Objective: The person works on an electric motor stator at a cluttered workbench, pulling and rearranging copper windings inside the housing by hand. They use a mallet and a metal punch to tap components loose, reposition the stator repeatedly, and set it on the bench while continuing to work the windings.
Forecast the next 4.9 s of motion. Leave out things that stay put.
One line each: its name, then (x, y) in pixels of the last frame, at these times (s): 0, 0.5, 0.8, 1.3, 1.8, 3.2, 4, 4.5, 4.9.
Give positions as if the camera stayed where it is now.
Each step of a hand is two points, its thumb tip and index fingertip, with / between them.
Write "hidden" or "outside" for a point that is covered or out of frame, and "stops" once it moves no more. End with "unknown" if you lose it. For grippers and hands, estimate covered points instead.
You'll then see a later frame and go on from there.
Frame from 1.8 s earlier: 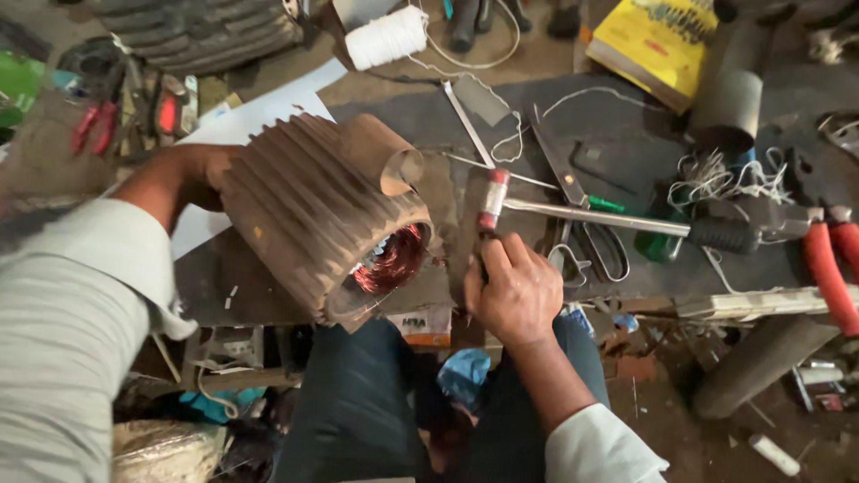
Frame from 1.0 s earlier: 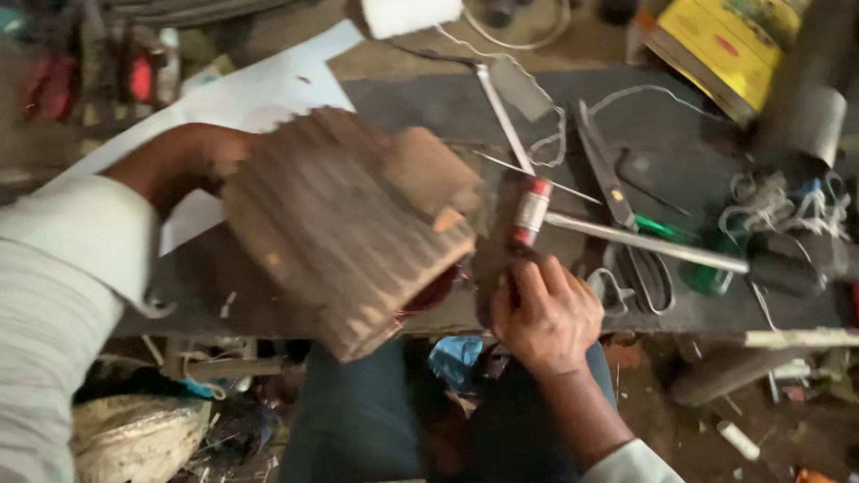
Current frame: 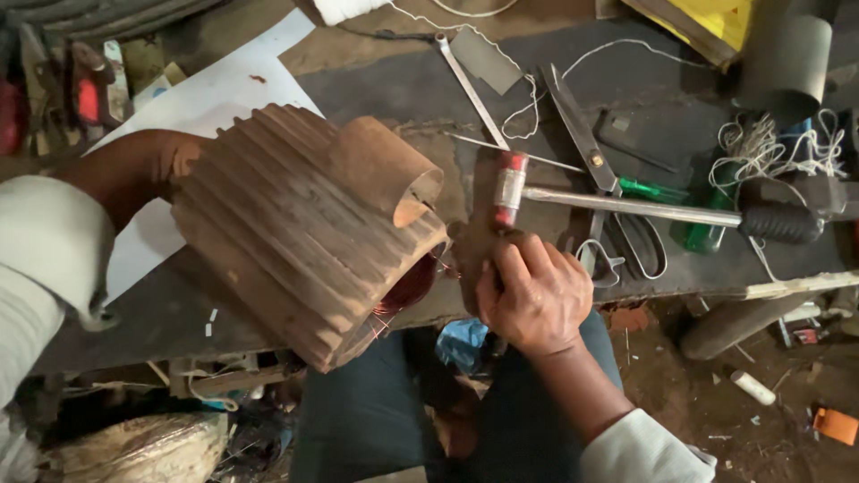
ribbed motor stator with copper windings: (309, 231) (325, 209) (330, 231) (340, 223) (339, 222) (338, 224) (335, 224) stops
left hand: (289, 180)/(296, 185) (229, 88)/(234, 102) (302, 75)/(263, 68) (309, 94)/(286, 93) (309, 93)/(287, 87) (307, 97)/(290, 98) (302, 95)/(290, 102) stops
right hand: (488, 262)/(500, 258) (487, 255)/(501, 252) (470, 262)/(482, 258) (421, 341)/(431, 336) (454, 303)/(428, 281) (461, 265)/(481, 252) (455, 233)/(462, 226) (434, 241)/(444, 228) (433, 253)/(440, 225)

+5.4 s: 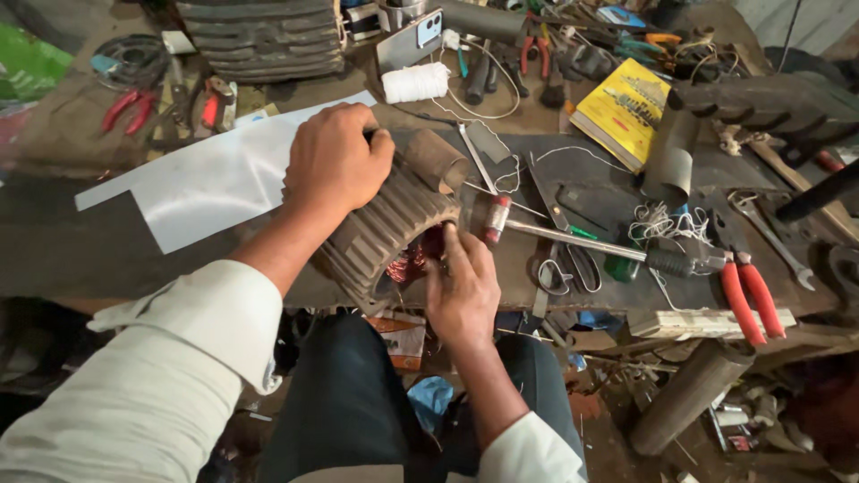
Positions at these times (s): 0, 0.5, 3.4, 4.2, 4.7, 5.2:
left hand: (383, 133)/(368, 135) (385, 132)/(369, 133) outside outside (248, 474)/(236, 459) (361, 196)/(329, 149)
right hand: (434, 262)/(451, 228) (415, 276)/(444, 242) unknown

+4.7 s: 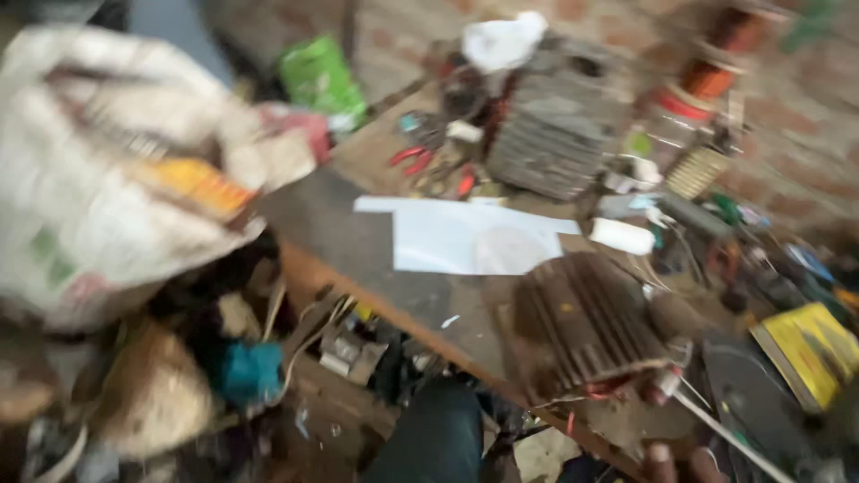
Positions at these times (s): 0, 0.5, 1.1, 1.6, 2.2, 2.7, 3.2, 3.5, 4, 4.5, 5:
ribbed motor stator with copper windings: (591, 329) (591, 329) (590, 342) (595, 335) (594, 333) (592, 336) (590, 337) (589, 338) (574, 333) stops
left hand: outside/(317, 462) (629, 323)/(623, 280) (627, 324)/(620, 303) (654, 309)/(640, 286) (655, 310)/(643, 286) (651, 311)/(637, 290) stops
right hand: (664, 428)/(665, 425) outside outside (613, 454)/(621, 444) (571, 414)/(576, 390) (570, 413)/(579, 388) (566, 417)/(574, 380) (581, 426)/(595, 390) (595, 368)/(626, 364) (602, 370)/(628, 363) (596, 365)/(621, 367)

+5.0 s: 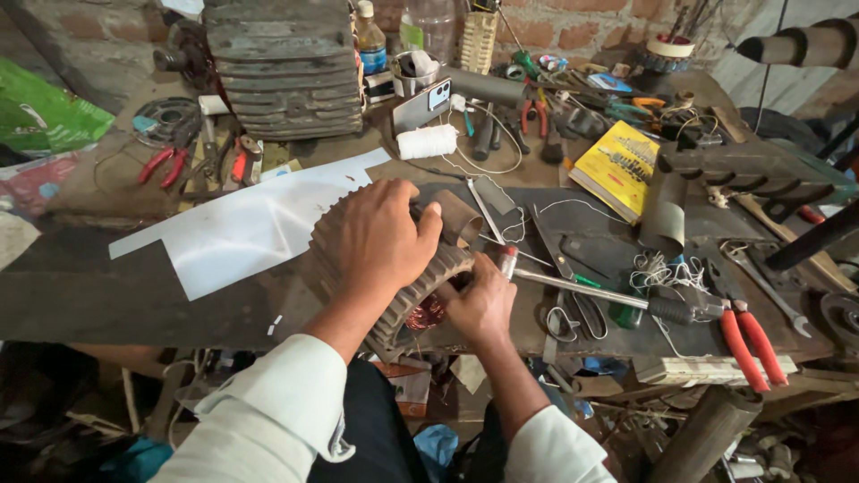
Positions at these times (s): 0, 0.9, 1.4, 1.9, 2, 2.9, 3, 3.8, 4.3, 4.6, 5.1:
green-handled screwdriver: (544, 263) (544, 263) (544, 263) (544, 263) (544, 263) (544, 263) (544, 263) (544, 263) (544, 263) (544, 266) (577, 232)
large black-handled scissors: (564, 270) (564, 270) (564, 270) (564, 270) (564, 270) (564, 270) (564, 270) (564, 270) (564, 270) (564, 270) (585, 237)
left hand: (433, 208)/(413, 196) (456, 387)/(444, 332) (456, 369)/(436, 317) (439, 372)/(434, 316) (437, 376)/(433, 320) (440, 371)/(435, 318) (438, 373)/(435, 319) (454, 473)/(442, 400) (433, 407)/(419, 362) (460, 460)/(456, 406) (487, 466)/(480, 418)
right hand: (434, 282)/(459, 270) (435, 294)/(453, 276) (436, 288)/(468, 282) (430, 289)/(467, 281) (426, 287)/(462, 266) (432, 283)/(455, 264) (433, 285)/(453, 269) (429, 345)/(415, 304) (540, 288)/(544, 276) (590, 283)/(582, 269) (614, 237)/(609, 224)

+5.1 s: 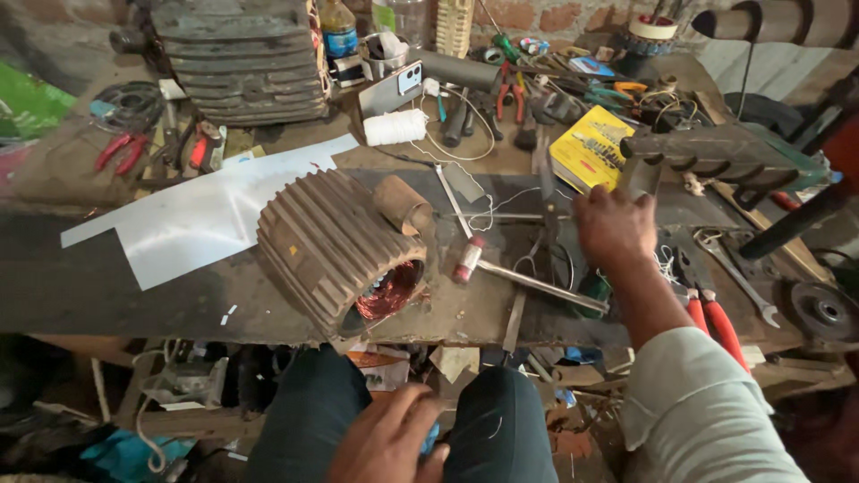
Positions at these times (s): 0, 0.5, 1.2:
green-handled screwdriver: (550, 217) (660, 227) (442, 360)
large black-handled scissors: (549, 221) (496, 207) (496, 207)
left hand: (441, 453)/(437, 405) (444, 442)/(440, 387) (433, 405)/(420, 335)
right hand: (585, 222)/(582, 209) (674, 250)/(678, 231) (486, 406)/(471, 374)

